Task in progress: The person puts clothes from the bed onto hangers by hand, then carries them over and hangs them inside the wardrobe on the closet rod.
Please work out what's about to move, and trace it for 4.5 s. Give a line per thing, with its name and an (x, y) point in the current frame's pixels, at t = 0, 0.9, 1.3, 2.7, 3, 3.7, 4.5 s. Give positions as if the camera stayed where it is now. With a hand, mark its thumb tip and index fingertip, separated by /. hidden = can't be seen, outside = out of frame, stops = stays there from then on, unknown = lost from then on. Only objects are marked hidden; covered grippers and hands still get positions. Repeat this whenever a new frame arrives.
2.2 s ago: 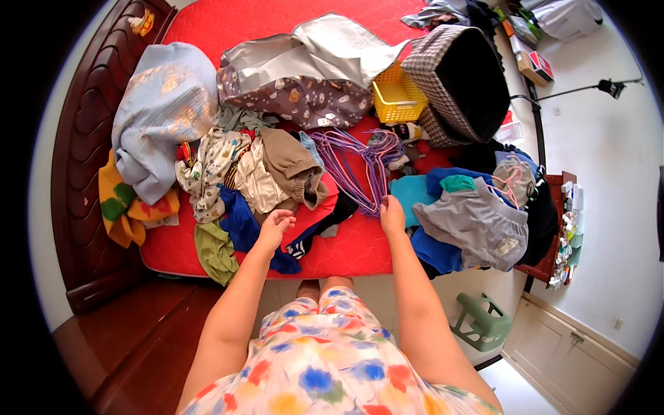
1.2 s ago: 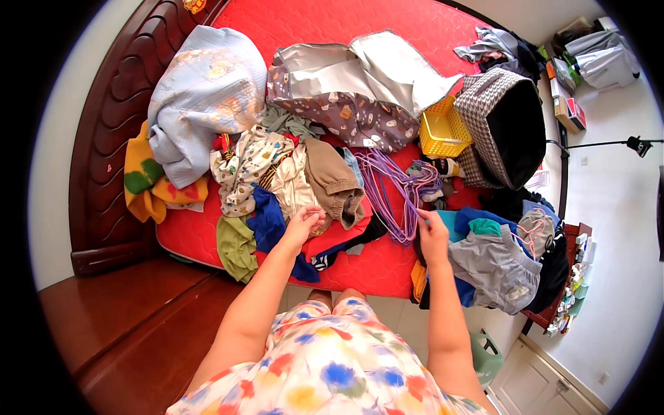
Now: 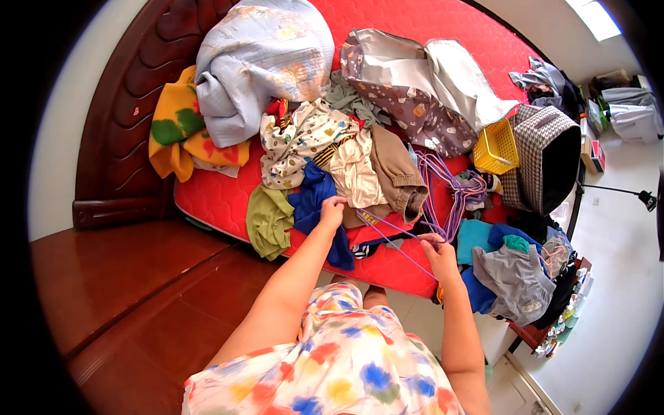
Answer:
dark blue GAMES T-shirt: (314, 204) (385, 218) (456, 252) (522, 316) (525, 312) (496, 334) (511, 325)
purple hanger: (403, 241) (446, 242) (466, 251) (555, 324) (563, 313) (550, 306) (554, 306)
left hand: (345, 205)/(348, 198) (374, 211)/(379, 198) (477, 267)/(500, 256) (512, 302)/(527, 288) (506, 281)/(512, 275) (532, 316)/(527, 312) (524, 303)/(523, 299)
right hand: (424, 242)/(421, 238) (451, 253)/(444, 245) (451, 268)/(465, 248) (562, 309)/(563, 309) (567, 307)/(567, 306) (533, 318)/(535, 314) (544, 313)/(542, 313)

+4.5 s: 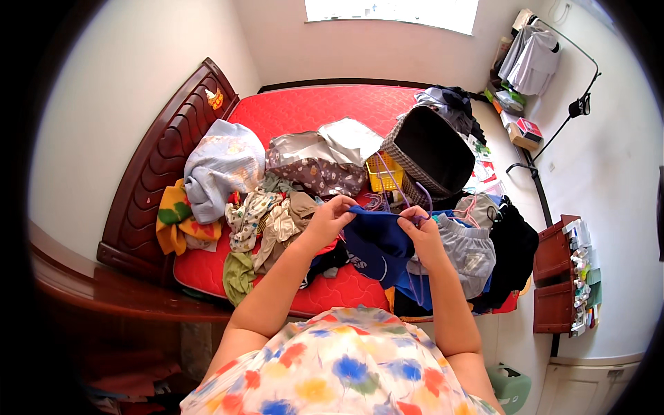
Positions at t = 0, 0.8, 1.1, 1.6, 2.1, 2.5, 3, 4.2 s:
dark blue GAMES T-shirt: (378, 244) (344, 227) (361, 231) (381, 226) (376, 250) (354, 232) (337, 227) (310, 221)
purple hanger: (403, 202) (403, 234) (394, 229) (400, 223) (393, 218) (377, 221) (362, 224) (303, 190)
left hand: (357, 211)/(357, 210) (336, 184)/(339, 188) (362, 204)/(361, 204) (370, 203)/(373, 191) (388, 228)/(385, 220) (336, 186)/(320, 194) (322, 186)/(308, 199) (278, 176)/(265, 187)
right hand: (401, 216)/(401, 217) (429, 242)/(423, 236) (406, 234)/(401, 227) (409, 229)/(408, 225) (398, 235)/(401, 230) (422, 233)/(412, 234) (357, 224)/(354, 216) (372, 242)/(369, 222)

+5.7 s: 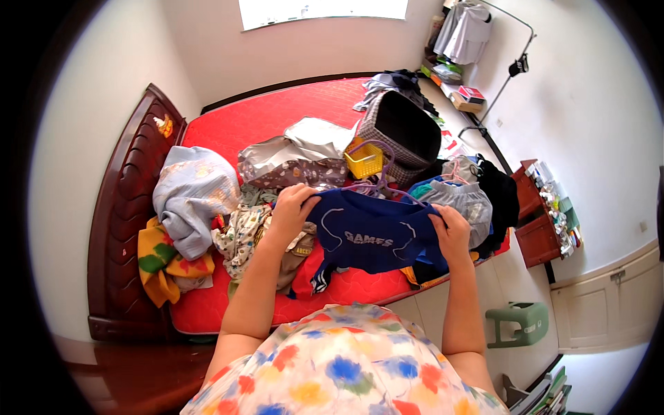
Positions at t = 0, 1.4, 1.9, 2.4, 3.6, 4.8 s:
dark blue GAMES T-shirt: (371, 232) (458, 208) (451, 212) (445, 223) outside hidden
purple hanger: (379, 189) (443, 171) (429, 186) (415, 201) outside hidden
gray shorts and blue top on pink hangers: (462, 211) (462, 211) (437, 216) (431, 218) outside outside
left hand: (317, 196)/(316, 191) (424, 182)/(426, 186) (405, 196)/(406, 199) (388, 210)/(389, 211) outside outside
right hand: (432, 213)/(434, 205) (461, 202)/(459, 202) (447, 193)/(452, 182) (436, 195)/(437, 194) outside outside

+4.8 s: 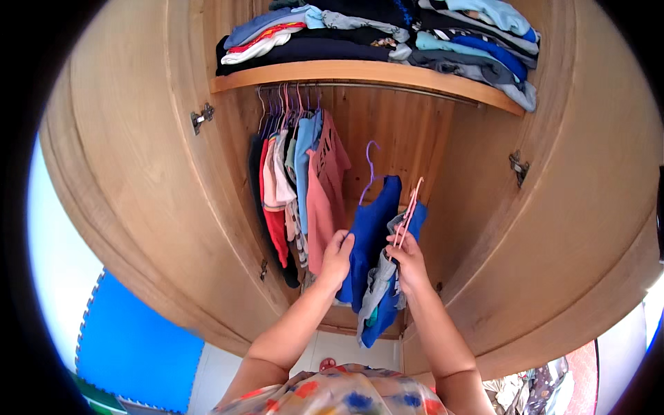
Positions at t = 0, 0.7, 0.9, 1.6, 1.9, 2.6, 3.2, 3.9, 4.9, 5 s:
dark blue GAMES T-shirt: (368, 233) (336, 147) (327, 150) (306, 151) stops
purple hanger: (365, 192) (334, 112) (325, 112) (312, 107) (312, 107) (312, 107) (312, 107) (312, 107) hidden hidden
gray shorts and blue top on pink hangers: (388, 280) (365, 250) (362, 247) (354, 239) (357, 243) (362, 238) (351, 176) (334, 178) (329, 171) (329, 171)
left hand: (352, 233)/(356, 236) (328, 143)/(330, 147) (316, 143)/(316, 145) (343, 232)/(335, 205) (335, 238)/(337, 216) (348, 202)/(357, 203) (331, 128)/(342, 132) (312, 139)/(312, 134) (433, 356)/(440, 354) (443, 386)/(450, 383)
right hand: (389, 245)/(395, 226) (364, 219)/(369, 201) (357, 216)/(362, 199) (344, 200)/(353, 185) (342, 209)/(349, 198) (365, 231)/(370, 209) (349, 154)/(351, 138) (330, 162)/(338, 148) (441, 360)/(438, 357) (449, 389)/(447, 384)

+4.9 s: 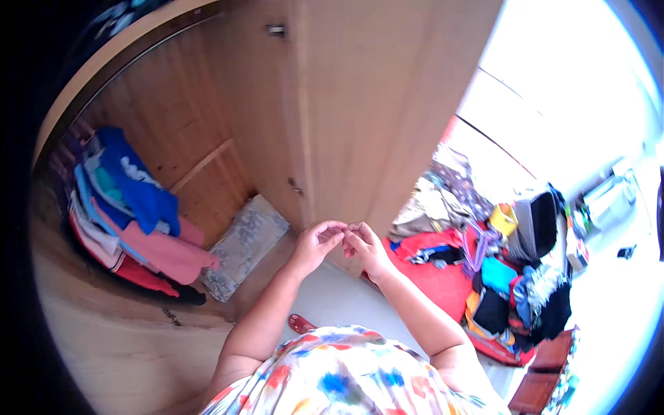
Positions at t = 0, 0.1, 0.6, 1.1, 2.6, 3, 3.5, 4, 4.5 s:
pale pink hanger: hidden hidden hidden hidden (477, 248) (501, 224) (466, 218) (448, 230) (469, 219)
olive green shorts: hidden hidden (362, 219) (362, 219) (362, 219) (362, 219) (362, 219) (362, 219) (411, 201)
left hand: (341, 232)/(344, 226) (376, 246)/(379, 239) (469, 286)/(470, 283) (470, 253)/(472, 251) (451, 226)/(450, 226) (457, 221)/(457, 204) (438, 219)/(441, 217) (369, 235)/(366, 230) (409, 201)/(406, 199)
right hand: (350, 229)/(345, 229) (384, 243)/(378, 241) (479, 292)/(476, 289) (487, 274)/(485, 273) (477, 251)/(478, 251) (503, 231)/(502, 228) (474, 220)/(471, 219) (457, 232)/(454, 232) (471, 216)/(466, 215)

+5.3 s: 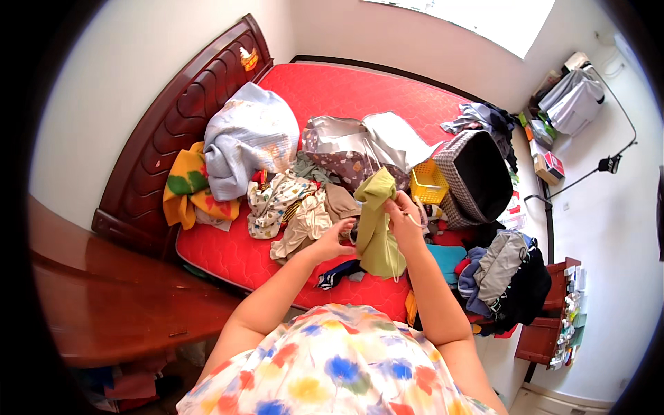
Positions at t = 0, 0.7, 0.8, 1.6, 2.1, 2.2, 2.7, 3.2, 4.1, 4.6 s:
pale pink hanger: (389, 213) (390, 231) (392, 232) (402, 208) (413, 261) (407, 259) (391, 253) (406, 239) (419, 193) (368, 174)
olive green shorts: (378, 226) (366, 242) (366, 242) (360, 253) (339, 229) (345, 226) (350, 227) (369, 245) (366, 221) (357, 222)
left hand: (352, 251)/(356, 223) (366, 213)/(369, 205) (367, 216)/(370, 204) (362, 214)/(366, 216) (340, 193)/(346, 196) (343, 194)/(350, 196) (380, 238)/(388, 219) (381, 232)/(385, 223) (358, 181)/(360, 170) (325, 172)/(327, 162)
right hand: (387, 198)/(385, 197) (372, 252)/(387, 222) (372, 251)/(388, 219) (407, 223)/(402, 212) (446, 260)/(438, 253) (434, 260)/(427, 253) (400, 245)/(394, 236) (405, 240)/(401, 233) (374, 248)/(383, 233) (437, 237)/(435, 232)

